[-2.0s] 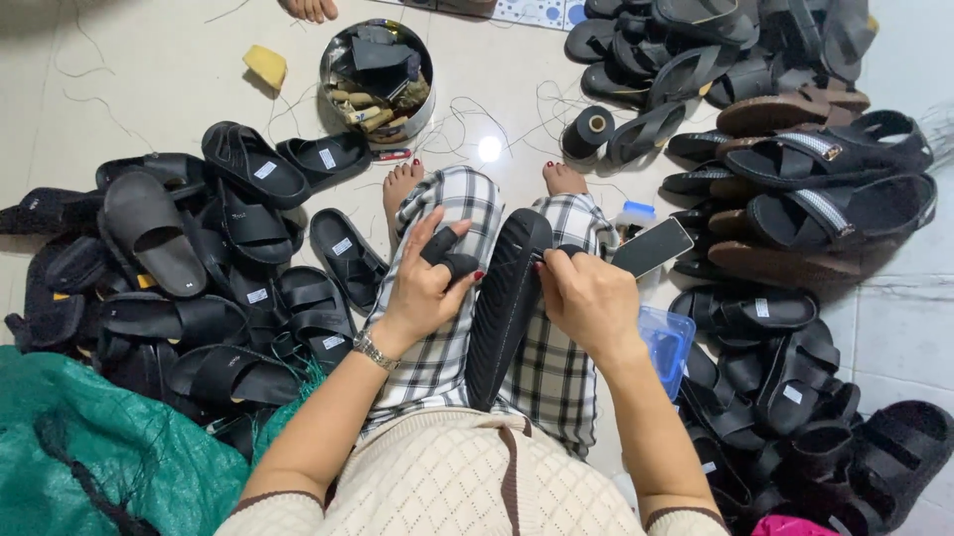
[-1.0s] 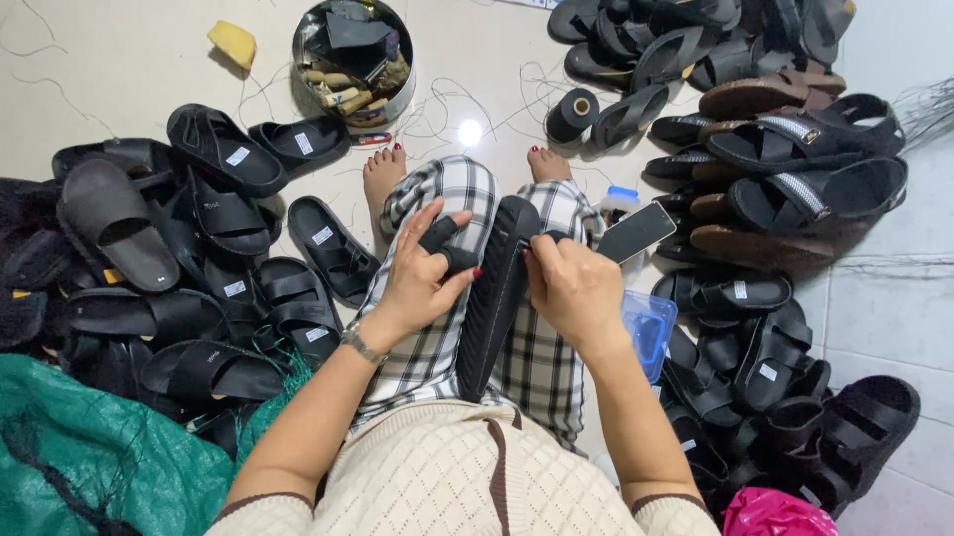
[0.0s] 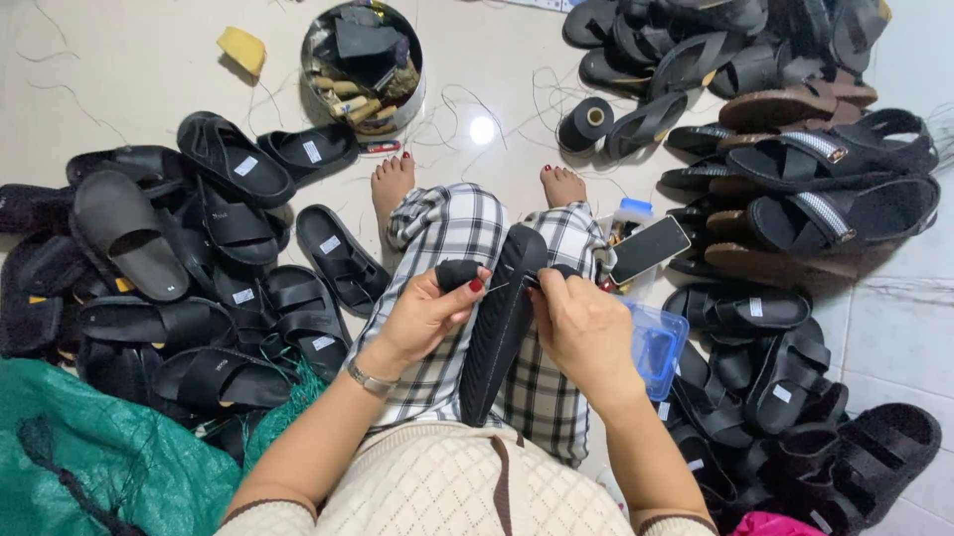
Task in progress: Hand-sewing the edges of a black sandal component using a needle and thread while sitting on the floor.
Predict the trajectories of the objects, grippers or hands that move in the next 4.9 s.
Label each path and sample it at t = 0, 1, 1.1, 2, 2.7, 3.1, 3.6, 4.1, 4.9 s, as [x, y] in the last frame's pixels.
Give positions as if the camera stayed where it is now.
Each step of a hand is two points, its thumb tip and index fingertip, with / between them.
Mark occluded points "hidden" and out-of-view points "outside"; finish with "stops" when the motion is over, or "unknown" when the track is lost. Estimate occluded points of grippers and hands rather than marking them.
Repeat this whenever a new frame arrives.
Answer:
wooden-handled sewing awl: [560, 292] [576, 307] [598, 320] [580, 319] [575, 291] [567, 300] [555, 310] [762, 339] [571, 303]
left hand: [478, 286]/[484, 270] [520, 314]/[496, 294] [528, 310]/[499, 298] [521, 314]/[476, 315] [502, 304]/[495, 278] [475, 296]/[465, 286] [460, 289]/[460, 281] [307, 240]/[287, 243] [498, 306]/[503, 254]
right hand: [538, 293]/[547, 284] [563, 309]/[544, 286] [598, 337]/[569, 294] [543, 327]/[551, 329] [548, 315]/[549, 307] [533, 317]/[554, 313] [543, 305]/[550, 305] [750, 319]/[756, 307] [588, 254]/[578, 259]

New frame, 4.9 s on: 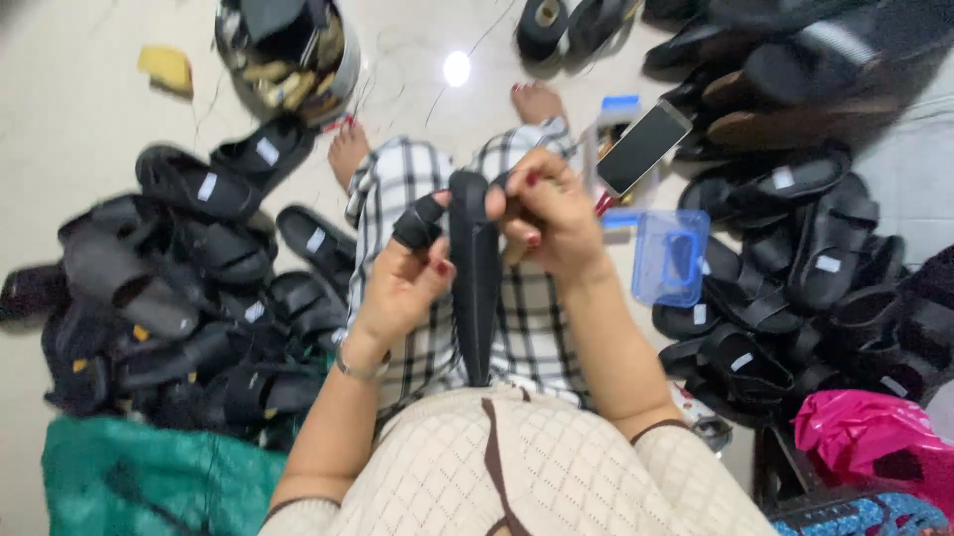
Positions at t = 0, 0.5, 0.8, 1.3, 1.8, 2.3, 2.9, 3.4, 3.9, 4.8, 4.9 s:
wooden-handled sewing awl: [522, 238] [530, 217] [518, 209] [501, 204] [484, 199] [494, 221] [484, 208] [486, 208] [486, 202] [551, 248] [594, 250]
left hand: [447, 262]/[441, 205] [463, 269]/[438, 304] [465, 288]/[444, 325] [483, 328]/[441, 333] [479, 333]/[453, 308] [484, 345]/[458, 342] [482, 346]/[456, 332] [330, 322]/[322, 315] [317, 389]/[305, 338] [233, 317]/[248, 307] [252, 350]/[251, 346]
right hand: [525, 179]/[518, 187] [518, 151]/[513, 167] [507, 157]/[505, 174] [459, 178]/[492, 145] [441, 200]/[455, 171] [462, 208]/[465, 168] [448, 200]/[458, 171] [452, 197]/[461, 168] [456, 193]/[461, 161] [523, 261]/[518, 257] [565, 259]/[559, 255]

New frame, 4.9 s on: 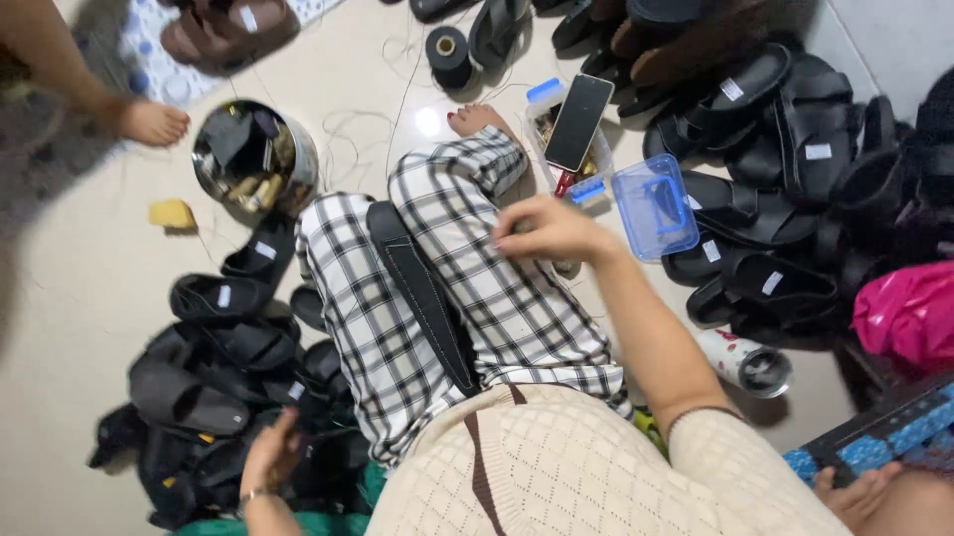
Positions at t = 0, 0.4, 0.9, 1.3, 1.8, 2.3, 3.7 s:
black sandal with stitched sole: [423, 296] [423, 296] [419, 268] [422, 266] [426, 262] [425, 262] [411, 259]
wooden-handled sewing awl: [523, 226] [488, 169] [445, 207] [440, 203] [437, 201] [433, 202] [442, 209]
left hand: [291, 420]/[292, 417] [290, 324]/[268, 340] [387, 271]/[341, 196] [391, 267]/[349, 205] [396, 262]/[359, 219] [398, 263]/[357, 233] [396, 254]/[354, 217]
right hand: [496, 243]/[494, 242] [467, 192]/[440, 166] [430, 218]/[388, 210] [428, 212]/[386, 207] [433, 207]/[384, 206] [417, 206]/[381, 209] [569, 126]/[573, 105]

